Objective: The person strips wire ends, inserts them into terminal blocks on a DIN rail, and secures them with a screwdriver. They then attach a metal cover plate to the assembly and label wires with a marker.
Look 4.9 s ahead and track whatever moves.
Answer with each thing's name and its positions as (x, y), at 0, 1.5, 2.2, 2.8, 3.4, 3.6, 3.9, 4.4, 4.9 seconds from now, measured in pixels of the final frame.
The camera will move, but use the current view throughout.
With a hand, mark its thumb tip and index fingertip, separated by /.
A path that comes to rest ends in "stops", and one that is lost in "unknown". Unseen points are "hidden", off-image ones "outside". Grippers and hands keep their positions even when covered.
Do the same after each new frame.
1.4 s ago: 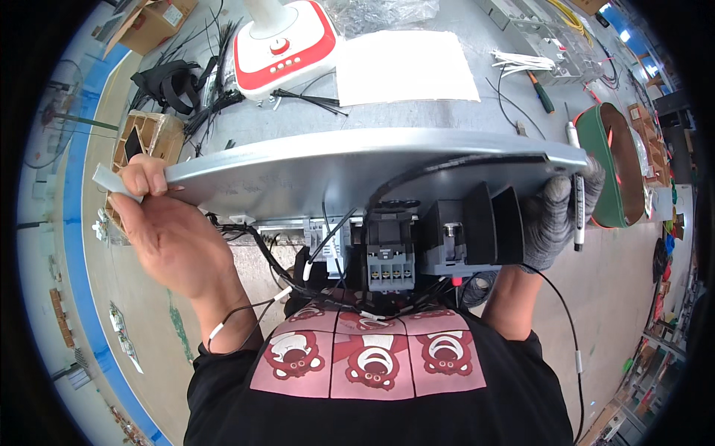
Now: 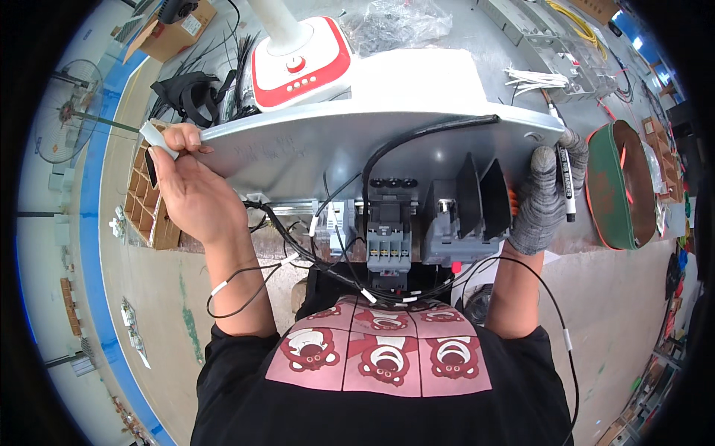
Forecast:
metal mounting plate with breakers and wiring: (369, 201) (366, 307) (368, 302) (371, 275) (374, 240) stops
white marker pen: (565, 173) (567, 259) (569, 245) (595, 211) (461, 86) (461, 85) (454, 84) stops
white marker cap: (156, 139) (145, 287) (142, 282) (138, 262) (137, 258) stops
long black wire with white sleeves: (566, 337) (519, 410) (526, 405) (555, 381) (576, 319) (569, 295) (567, 289) stops
left hand: (152, 153)/(178, 144) (145, 296)/(175, 291) (145, 294)/(173, 291) (144, 277)/(172, 269) (147, 263)/(175, 263) stops
right hand: (545, 157)/(554, 135) (560, 282)/(556, 234) (561, 272)/(558, 228) (603, 228)/(602, 183) (441, 82)/(443, 81) (439, 82)/(442, 82) (435, 84)/(438, 83) stops

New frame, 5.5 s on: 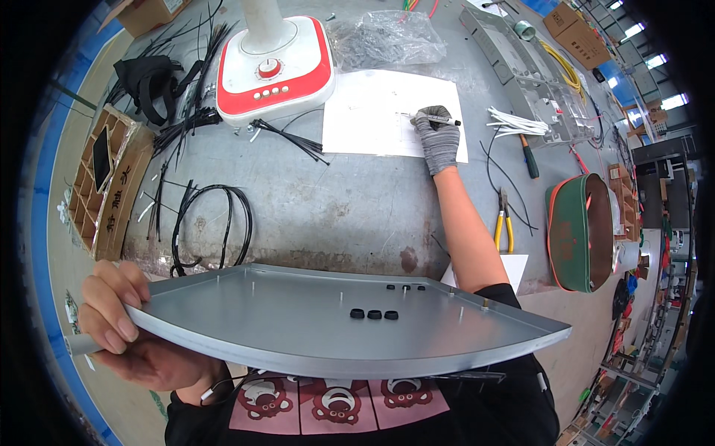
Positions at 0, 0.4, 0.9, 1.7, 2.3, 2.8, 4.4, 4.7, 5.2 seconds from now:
metal mounting plate with breakers and wiring: (350, 319) (350, 319) (350, 318) (331, 311) (338, 326) (346, 309) (347, 241) (348, 228) (348, 216)
white marker pen: (436, 119) (435, 119) (436, 119) (489, 175) (557, 278) (549, 262) (547, 225) (542, 209) (536, 197)
white marker cap: (80, 345) (82, 345) (82, 345) (72, 307) (84, 211) (91, 200) hidden hidden hidden
long black wire with white sleeves: (543, 381) (543, 381) (543, 381) (514, 405) (499, 445) outside (506, 422) (508, 432) (509, 437)
left hand: (103, 350)/(125, 344) (103, 351)/(127, 348) (100, 351)/(126, 346) (92, 325)/(112, 314) (82, 228)/(115, 214) (86, 213)/(119, 199) (243, 273)/(252, 273) (234, 265)/(244, 251) (218, 229)/(230, 220)
right hand: (414, 115)/(418, 116) (415, 115)/(418, 116) (417, 115)/(420, 115) (524, 90)/(520, 78) (561, 275)/(567, 220) (543, 242)/(552, 208) (535, 200)/(545, 174) (528, 184)/(536, 159) (520, 171)/(533, 148)

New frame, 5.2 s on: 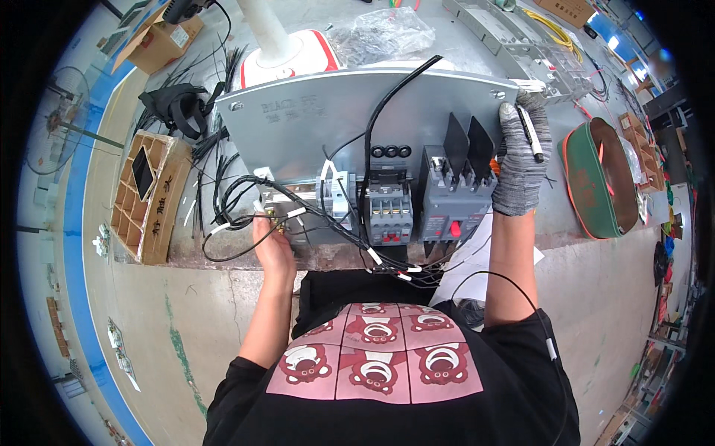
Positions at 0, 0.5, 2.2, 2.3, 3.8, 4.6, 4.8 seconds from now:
metal mounting plate with breakers and wiring: (372, 176) (371, 187) (381, 227) (381, 227) (378, 220) stops
white marker pen: (527, 128) (539, 143) (475, 156) (475, 156) (469, 170) stops
long black wire with white sleeves: (551, 348) (550, 356) (549, 355) (549, 354) (556, 288) stops
left hand: (261, 214)/(271, 207) (261, 212)/(270, 207) (355, 261)/(367, 246) (354, 261)/(367, 247) (354, 248)/(359, 246) (357, 239)/(362, 241) (358, 238)/(361, 240)
right hand: (504, 107)/(514, 89) (511, 119)/(524, 102) (456, 154)/(465, 140) (455, 155)/(464, 141) (452, 167)/(459, 154) stops

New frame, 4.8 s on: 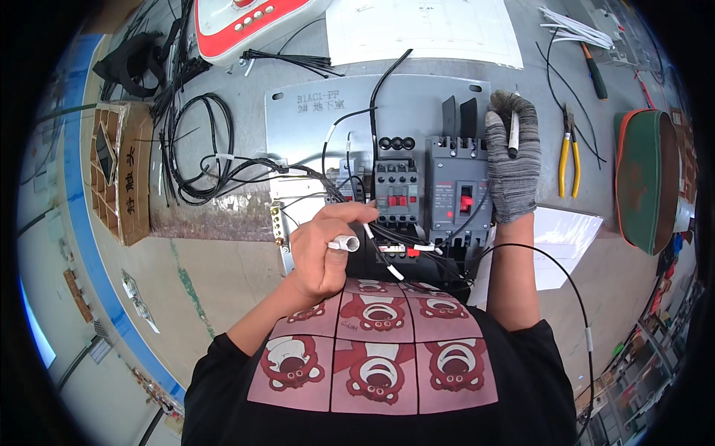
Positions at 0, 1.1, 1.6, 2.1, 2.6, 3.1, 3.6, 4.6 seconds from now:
white marker pen: (514, 128) (509, 125) (510, 125) (510, 123) (511, 122) (510, 120) (511, 119) (508, 110)
white marker cap: (344, 243) (344, 230) (338, 231) (335, 228) (335, 226) (334, 224) (344, 227) (360, 291)
left hand: (343, 236)/(350, 232) (343, 237)/(351, 214) (337, 238)/(350, 216) (333, 237)/(349, 217) (331, 237)/(350, 219) (329, 233)/(348, 214) (336, 235)/(355, 212) (358, 287)/(353, 278)
right hand: (490, 116)/(500, 100) (488, 113)/(497, 96) (488, 112)/(497, 97) (489, 112)/(498, 96) (489, 111)/(499, 97) (489, 110)/(497, 95) (489, 108)/(498, 94) (488, 101)/(496, 87)

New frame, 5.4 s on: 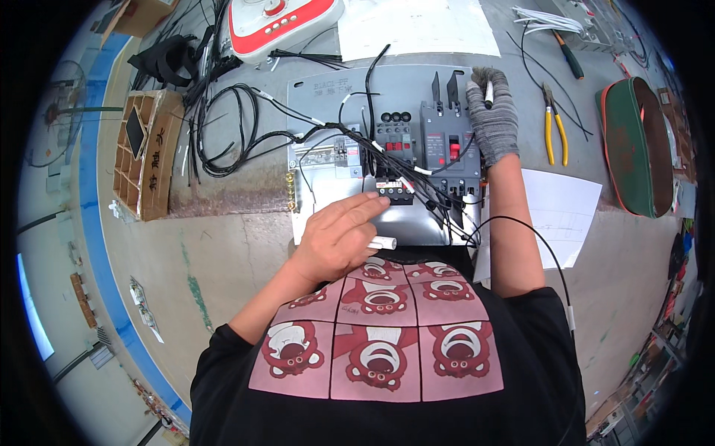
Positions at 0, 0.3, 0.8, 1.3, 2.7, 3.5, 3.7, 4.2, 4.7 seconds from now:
white marker cap: (382, 243) (387, 244) (381, 248) (384, 246) (377, 246) (387, 243) (386, 241) (383, 242) (341, 219)
left hand: (376, 235)/(363, 231) (372, 235)/(363, 235) (377, 239)/(359, 236) (375, 234)/(360, 236) (378, 244)/(357, 234) (384, 244)/(366, 234) (377, 241)/(367, 232) (371, 241)/(365, 235) (344, 220)/(348, 202)

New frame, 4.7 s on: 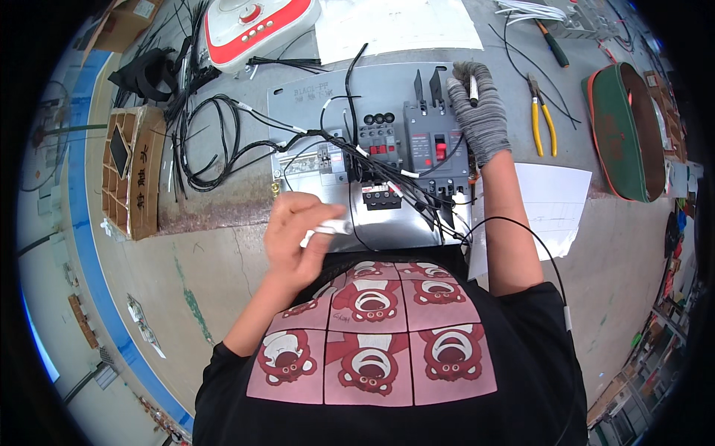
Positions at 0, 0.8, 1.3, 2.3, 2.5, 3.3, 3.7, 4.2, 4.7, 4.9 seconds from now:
white marker pen: (474, 88) (479, 88) (485, 150) (431, 169) stops
white marker cap: (328, 229) (287, 249) (255, 266) (385, 277) (386, 275) (389, 278) (385, 279) (382, 277) stops
long black wire with white sleeves: (567, 318) (567, 318) (432, 340) (453, 331) (453, 331) (461, 334) (462, 334) (458, 337) (451, 340) (452, 340)
left hand: (332, 230)/(335, 211) outside (292, 263)/(292, 258) (374, 255)/(366, 262) (375, 256)/(369, 263) (378, 261)/(373, 266) (378, 262)/(370, 268) (371, 262)/(369, 264) stops
right hand: (449, 82)/(457, 69) (453, 79)/(459, 67) (453, 156)/(455, 120) (418, 182)/(408, 161) stops

